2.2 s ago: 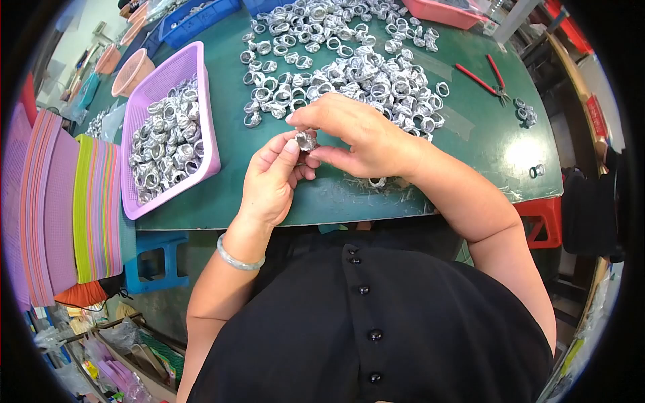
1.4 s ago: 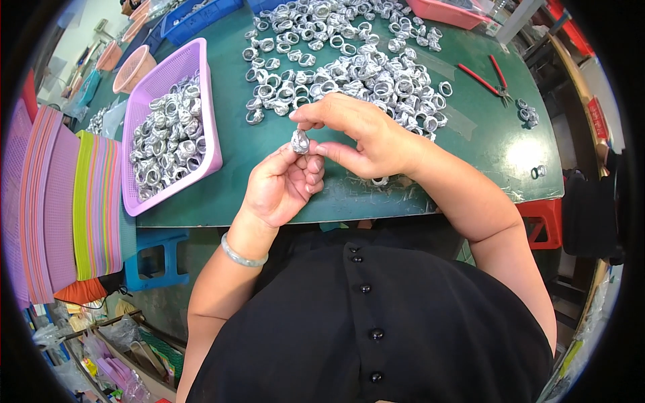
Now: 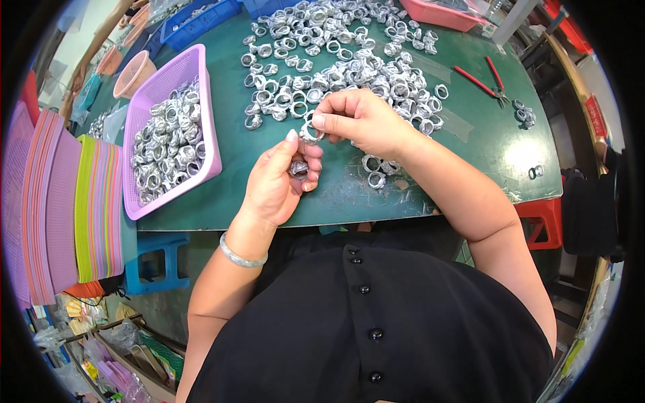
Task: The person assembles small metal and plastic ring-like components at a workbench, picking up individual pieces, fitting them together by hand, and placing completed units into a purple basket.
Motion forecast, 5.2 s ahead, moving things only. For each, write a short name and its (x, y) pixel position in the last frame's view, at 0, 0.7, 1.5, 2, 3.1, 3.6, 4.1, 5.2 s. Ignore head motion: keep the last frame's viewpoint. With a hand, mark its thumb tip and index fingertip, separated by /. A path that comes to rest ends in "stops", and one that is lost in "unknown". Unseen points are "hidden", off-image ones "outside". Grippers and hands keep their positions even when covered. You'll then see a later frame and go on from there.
silver metal ring: (311, 129) (306, 141) (303, 142) (304, 149) hidden hidden hidden hidden
silver metal ring: hidden hidden hidden hidden (316, 122) (302, 146) (309, 153) hidden
left hand: (288, 132)/(314, 151) (292, 144)/(304, 142) (286, 142)/(302, 136) (290, 147)/(299, 133) (160, 116)/(150, 99) (286, 145)/(301, 139) (288, 145)/(307, 148) (295, 166)/(300, 156)
right hand: (314, 122)/(317, 129) (319, 141)/(310, 131) (319, 145)/(308, 131) (320, 155)/(306, 140) (319, 130)/(324, 114) (309, 155)/(311, 135) (315, 165)/(313, 145) (506, 108)/(509, 102)

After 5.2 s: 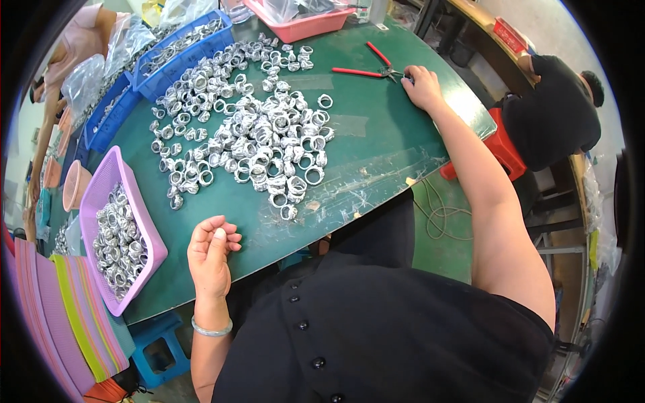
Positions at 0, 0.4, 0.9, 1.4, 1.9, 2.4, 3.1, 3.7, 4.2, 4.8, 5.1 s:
small cluster of silver rings: (410, 79) (395, 78) (377, 72) (376, 92) stops
silver metal ring: (288, 213) (288, 213) (288, 213) (288, 212) (267, 219) (267, 223) (264, 225) (248, 233) (249, 238) (251, 245) (255, 246)
silver metal ring: hidden hidden hidden hidden hidden hidden hidden (296, 189) (273, 214) (249, 215) (244, 217)
right hand: (404, 80)/(405, 72) (387, 92)/(384, 82) (367, 79)/(366, 72) (338, 131)/(335, 112) (289, 225)/(274, 210) (287, 228)/(270, 213) (288, 226)/(271, 213) (308, 193)/(305, 185) (293, 221)/(285, 220) (292, 223)/(282, 209) (296, 213)/(290, 202)

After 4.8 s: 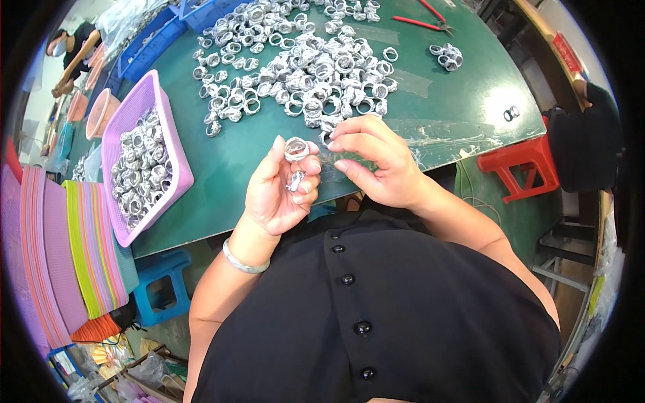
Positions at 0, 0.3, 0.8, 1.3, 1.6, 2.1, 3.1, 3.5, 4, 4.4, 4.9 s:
silver metal ring: (294, 181) (299, 183) (302, 175) (310, 193) hidden hidden (289, 181) (290, 181) (288, 182) (293, 186) (301, 184)
silver metal ring: (296, 149) (291, 150) (294, 165) hidden hidden hidden hidden hidden hidden hidden hidden
silver metal ring: hidden hidden (350, 136) (335, 141) (335, 141) (334, 155) (292, 142) (294, 142) (278, 164) hidden hidden
silver metal ring: hidden hidden hidden hidden hidden hidden hidden hidden (333, 124) (330, 127) (321, 145)
left hand: (273, 137)/(307, 147) (272, 136)/(311, 151) (277, 150)/(302, 149) (324, 159)/(330, 159) (317, 163)/(319, 151) (323, 158)/(330, 132) (279, 142)/(304, 143) (278, 141)/(305, 146) (265, 141)/(294, 131) (295, 144)/(306, 136) (307, 144)/(318, 136)
right hand: (343, 165)/(338, 147) (348, 156)/(346, 142) (359, 145)/(358, 135) (348, 149)/(339, 116) (347, 139)/(330, 130) (347, 138)/(328, 147) (353, 135)/(335, 135) (361, 128)/(344, 124) (344, 141)/(343, 131) (337, 141)/(340, 133) (329, 151)/(328, 150)

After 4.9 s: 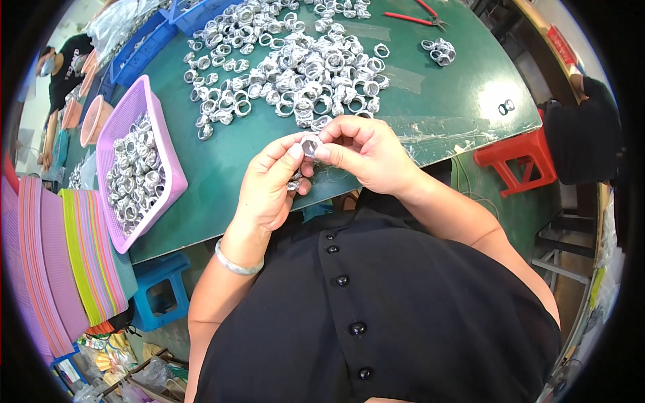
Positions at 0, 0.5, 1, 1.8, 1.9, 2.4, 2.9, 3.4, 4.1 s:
silver metal ring: (293, 185) (289, 185) (292, 186) (275, 194) (273, 193) (281, 187) (289, 192) (290, 196) (292, 199)
silver metal ring: (310, 146) (307, 147) (311, 150) (427, 62) (458, 64) (456, 70) stops
silver metal ring: hidden hidden hidden (361, 121) (361, 121) (361, 121) (361, 118) (303, 156) (305, 154)
left hand: (298, 145)/(310, 136) (292, 148)/(302, 137) (301, 157)/(303, 138) (268, 146)/(292, 147) (264, 145)/(293, 146) (267, 145)/(298, 143) (293, 154)/(307, 146) (285, 148)/(316, 146) (285, 148)/(309, 158)
right hand: (320, 151)/(319, 150) (331, 149)/(327, 147) (330, 155)/(326, 148) (427, 76)/(430, 70) (453, 68)/(456, 65) (408, 92)/(406, 79) (373, 124)/(373, 114) (322, 165)/(315, 146) (323, 150)/(317, 146)

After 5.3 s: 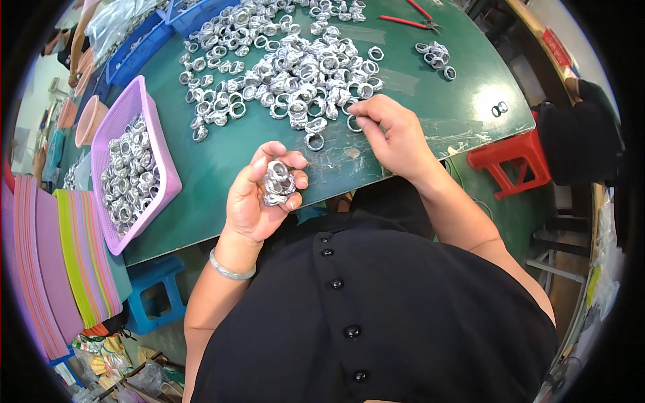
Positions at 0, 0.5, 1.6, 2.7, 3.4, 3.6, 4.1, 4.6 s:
silver metal ring: (315, 126) (315, 125) (299, 160) (302, 163) (275, 171) (275, 173) hidden hidden
silver metal ring: (314, 142) (314, 142) (314, 142) (314, 142) (314, 142) (315, 139) (308, 154) (284, 159)
left hand: (262, 157)/(283, 148) (271, 152)/(286, 146) (275, 144)/(303, 161) (279, 151)/(306, 157) (251, 156)/(276, 145) (262, 162)/(275, 150) (294, 167)/(298, 153) (267, 157)/(293, 149)
right hand: (359, 123)/(355, 115) (327, 135)/(324, 126) (311, 174)/(304, 137) (315, 178)/(303, 145) (319, 154)/(324, 129) (317, 152)/(318, 131) (317, 164)/(308, 141) (326, 155)/(318, 127)

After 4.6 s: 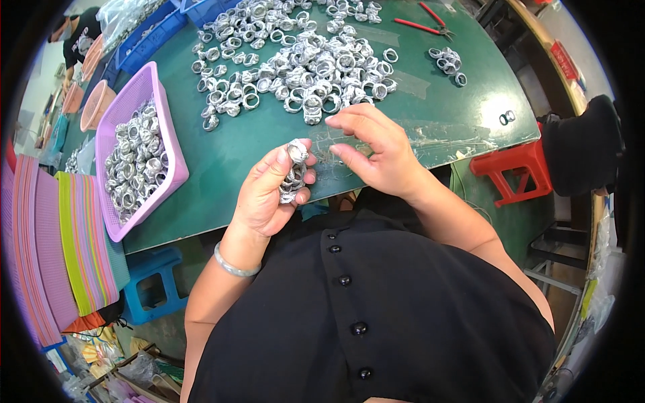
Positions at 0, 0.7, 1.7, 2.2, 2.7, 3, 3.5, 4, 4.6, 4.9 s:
silver metal ring: hidden (369, 120) (314, 145) (312, 146) (318, 160) (317, 168) (310, 161) (293, 155) (279, 145) (275, 145)
left hand: (280, 149)/(305, 143) (256, 150)/(288, 132) (314, 152)/(315, 137) (300, 148)/(308, 148) (298, 159)/(317, 149) (301, 171)/(320, 159) (291, 153)/(318, 155) (275, 134)/(310, 146) (274, 133)/(295, 144) (273, 136)/(288, 149)
right hand: (338, 151)/(333, 122) (372, 132)/(379, 109) (327, 161)/(314, 123) (323, 162)/(319, 117) (330, 162)/(312, 135) (330, 165)/(310, 144) (325, 173)/(313, 132) (312, 164)/(302, 131) (298, 165)/(282, 116) (295, 165)/(278, 118)

